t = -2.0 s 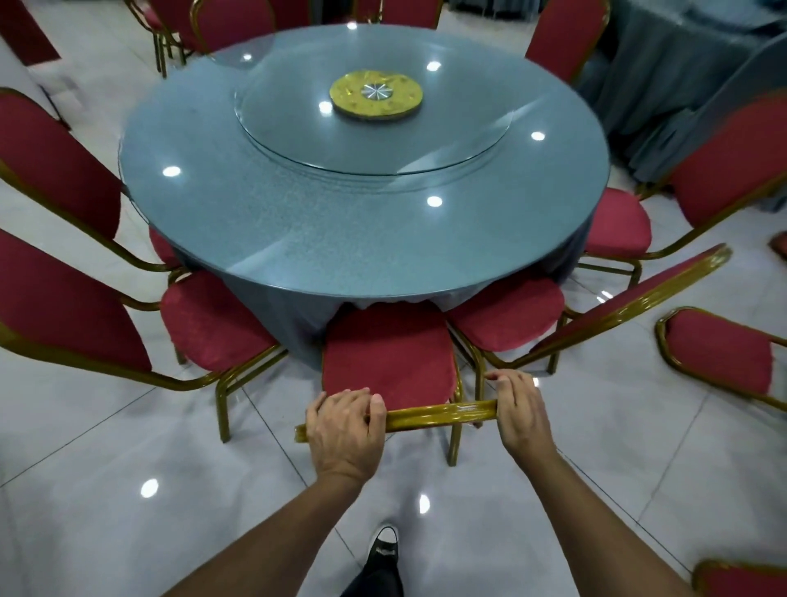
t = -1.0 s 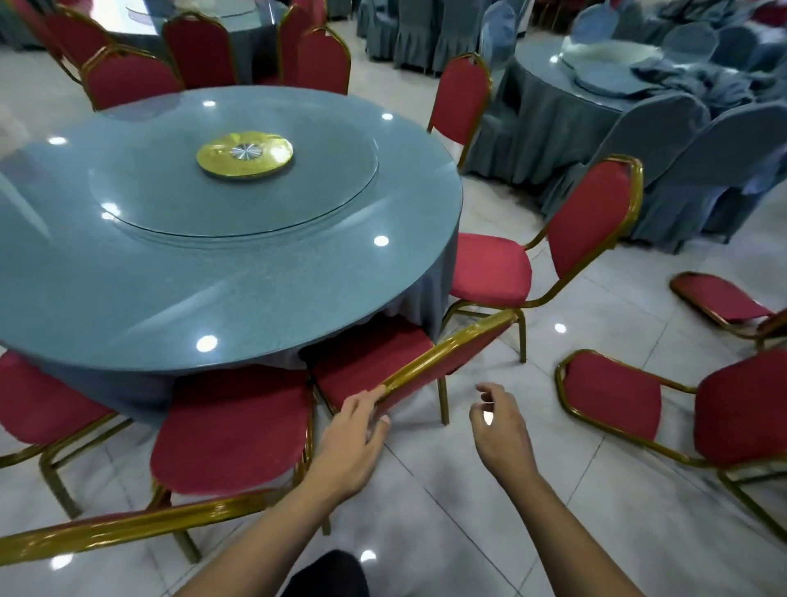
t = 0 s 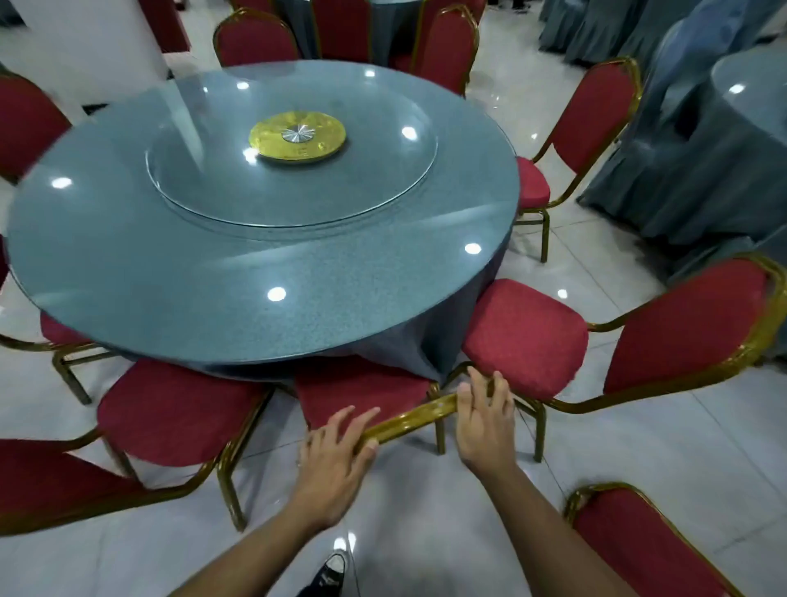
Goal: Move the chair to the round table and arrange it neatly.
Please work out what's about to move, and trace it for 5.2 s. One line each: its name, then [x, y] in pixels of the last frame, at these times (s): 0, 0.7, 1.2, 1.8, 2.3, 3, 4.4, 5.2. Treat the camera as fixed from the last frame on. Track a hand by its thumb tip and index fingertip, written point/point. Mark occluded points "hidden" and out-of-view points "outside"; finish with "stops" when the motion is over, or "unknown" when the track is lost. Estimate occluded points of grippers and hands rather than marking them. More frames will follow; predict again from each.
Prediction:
red chair with gold frame: [609, 345] [609, 345] [609, 345] [606, 333] [624, 329] [566, 265] [554, 249] [555, 241]
left hand: [373, 441]/[374, 410] [566, 396]/[554, 377] [722, 329]/[710, 314] [780, 314]/[757, 309] [780, 306]/[769, 322] [684, 208]/[671, 219] [651, 169]/[649, 179] [656, 72]/[654, 70]
right hand: [465, 389]/[473, 367] [663, 376]/[653, 349] [774, 294]/[765, 276] [754, 260]/[744, 275] outside [691, 170]/[665, 168] [657, 142]/[634, 148] [652, 51]/[640, 50]

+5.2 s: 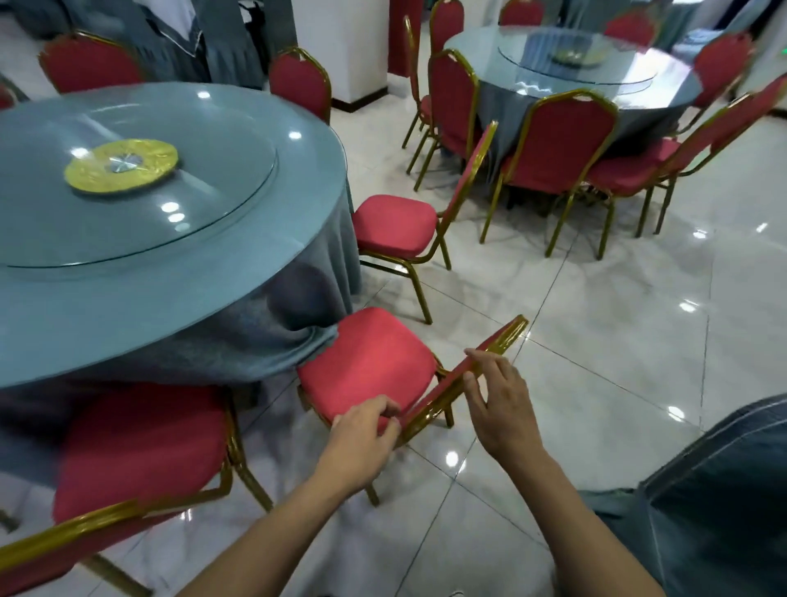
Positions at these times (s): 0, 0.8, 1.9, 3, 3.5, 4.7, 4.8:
red chair with gold frame: [406, 375] [413, 376] [342, 324] [314, 311] [334, 295] stops
left hand: [400, 417]/[411, 410] [448, 363]/[437, 371] [364, 296]/[346, 302] [381, 206]/[377, 210] [473, 142]/[473, 141] [465, 141]/[466, 151] [463, 139]/[460, 145]
right hand: [471, 372]/[470, 353] [506, 330]/[498, 312] [415, 261]/[397, 250] [415, 193]/[403, 185] [490, 123]/[481, 114] [464, 105]/[457, 118] [456, 113]/[448, 117]

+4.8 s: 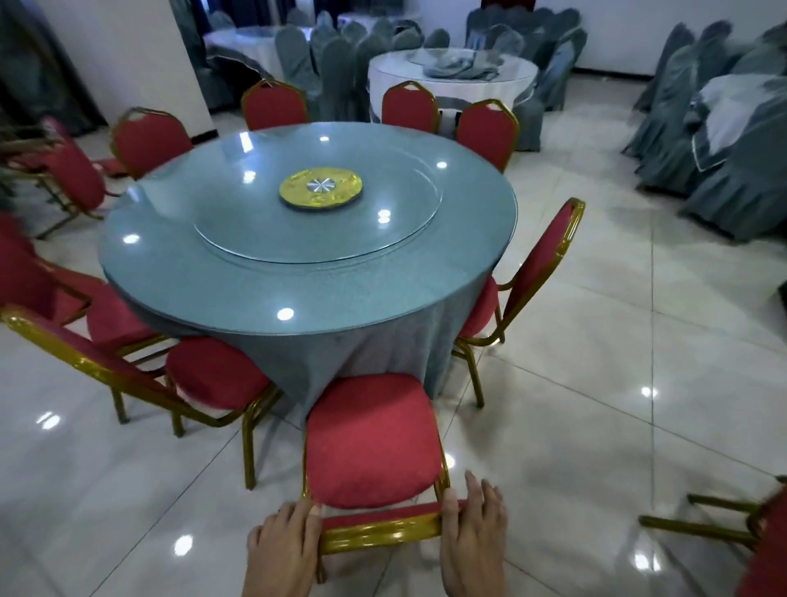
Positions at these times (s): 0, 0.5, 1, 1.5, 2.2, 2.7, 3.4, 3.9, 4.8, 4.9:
red chair with gold frame: [375, 468] [368, 402] [377, 400] [416, 408] stops
red chair with gold frame: [487, 133] [487, 133] [487, 133] [487, 133] [487, 133] [487, 133] [487, 133] [487, 133] [484, 149] [488, 154]
left hand: [311, 499]/[324, 501] [318, 405]/[325, 403] [346, 405]/[345, 403] [442, 339]/[442, 336] [599, 222]/[598, 220] [594, 168]/[592, 167] [579, 112]/[577, 113] [541, 101]/[536, 102] [520, 122]/[508, 118] [526, 123]/[514, 119]
right hand: [449, 487]/[464, 472] [428, 427]/[438, 395] [456, 386]/[457, 370] [505, 358]/[501, 347] [623, 223]/[619, 209] [619, 164]/[612, 157] [582, 114]/[575, 109] [539, 97]/[533, 92] [495, 100]/[485, 103] [495, 105]/[486, 109]

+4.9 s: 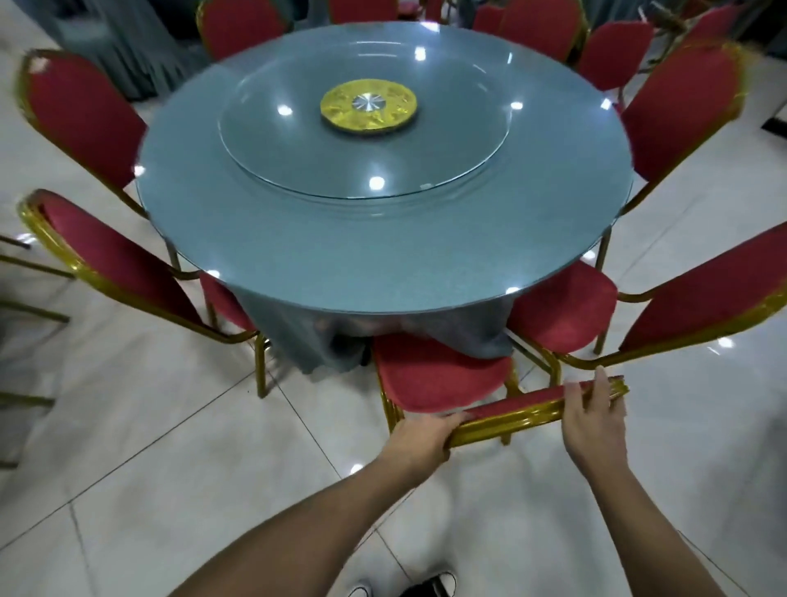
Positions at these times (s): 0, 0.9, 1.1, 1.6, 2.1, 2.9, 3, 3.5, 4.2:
red chair with gold frame: [473, 391] [415, 433] [420, 436] [441, 440] [461, 432] stops
red chair with gold frame: [639, 308] [639, 308] [639, 308] [639, 308] [639, 308] [675, 299] [662, 306] [687, 315] [660, 287]
left hand: [441, 441]/[474, 411] [319, 498]/[350, 471] [336, 498]/[367, 476] [602, 518]/[596, 489] outside outside outside outside outside
right hand: [569, 383]/[587, 375] [460, 475]/[498, 448] [485, 474]/[517, 452] [648, 503]/[645, 454] outside outside outside outside outside

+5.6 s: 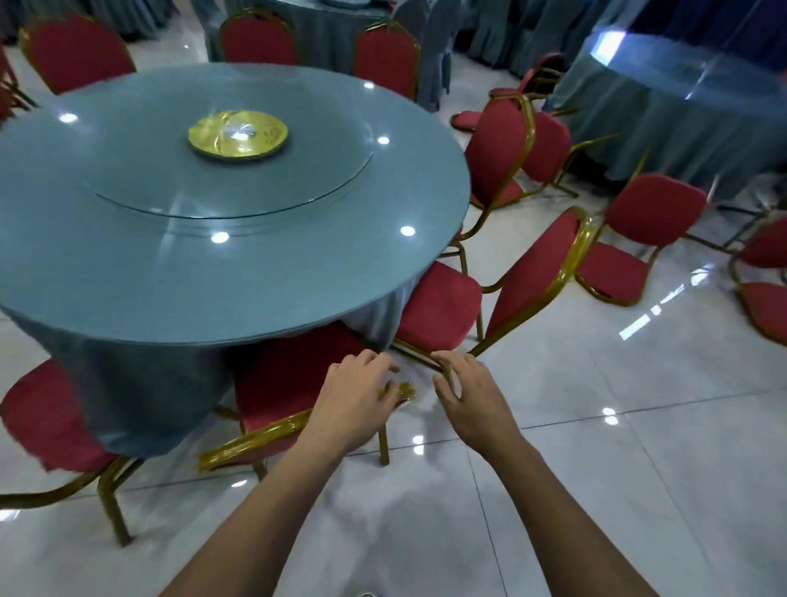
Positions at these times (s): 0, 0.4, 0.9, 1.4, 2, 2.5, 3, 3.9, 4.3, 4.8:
red chair with gold frame: [639, 234] [639, 234] [639, 234] [639, 234] [639, 234] [639, 234] [639, 234] [631, 253] [690, 190] [719, 151]
left hand: [397, 377]/[401, 366] [578, 340]/[581, 334] [719, 275]/[718, 274] [723, 189]/[724, 190] [752, 158]/[756, 159] [698, 171]/[700, 171] [623, 240]/[623, 237] [611, 246]/[604, 238] [667, 182]/[656, 183] [727, 127]/[714, 134]
right hand: [434, 373]/[433, 351] [609, 350]/[610, 328] [750, 289]/[750, 273] [763, 212]/[761, 203] [766, 181]/[764, 176] [732, 194]/[730, 191] [658, 258]/[659, 256] [662, 271]/[661, 281] [733, 212]/[733, 225] [774, 150]/[771, 160]

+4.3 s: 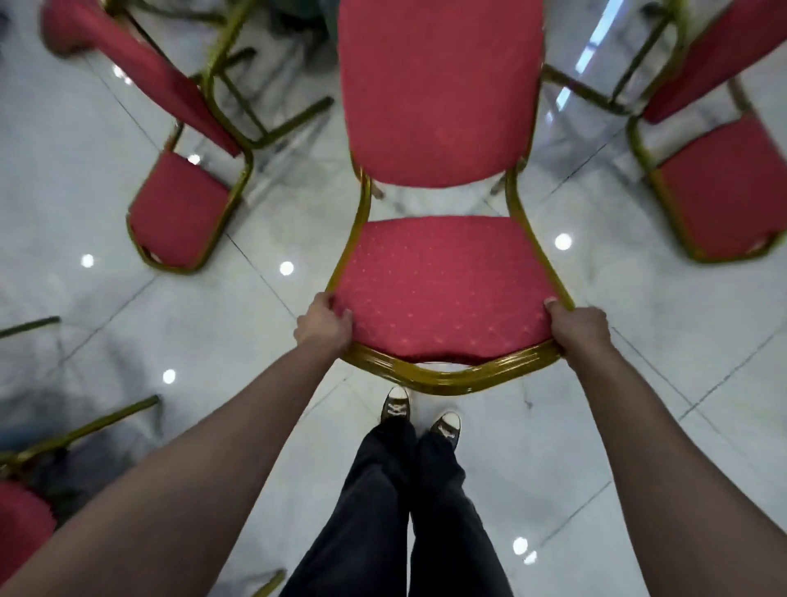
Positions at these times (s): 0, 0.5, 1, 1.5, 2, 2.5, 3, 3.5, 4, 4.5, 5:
red chair with gold frame: [443, 203] [446, 76] outside outside outside [391, 46] stops
red chair with gold frame: [713, 129] [713, 129] [713, 129] [713, 129] [713, 129] [713, 129] [713, 129] [713, 129] [713, 129] [713, 129] [736, 174]
left hand: [346, 303]/[330, 291] [353, 125]/[352, 120] outside outside outside outside outside outside outside outside/[767, 212] [719, 230]/[698, 214]
right hand: [550, 290]/[562, 312] [602, 102]/[610, 115] outside outside outside outside outside outside outside outside outside

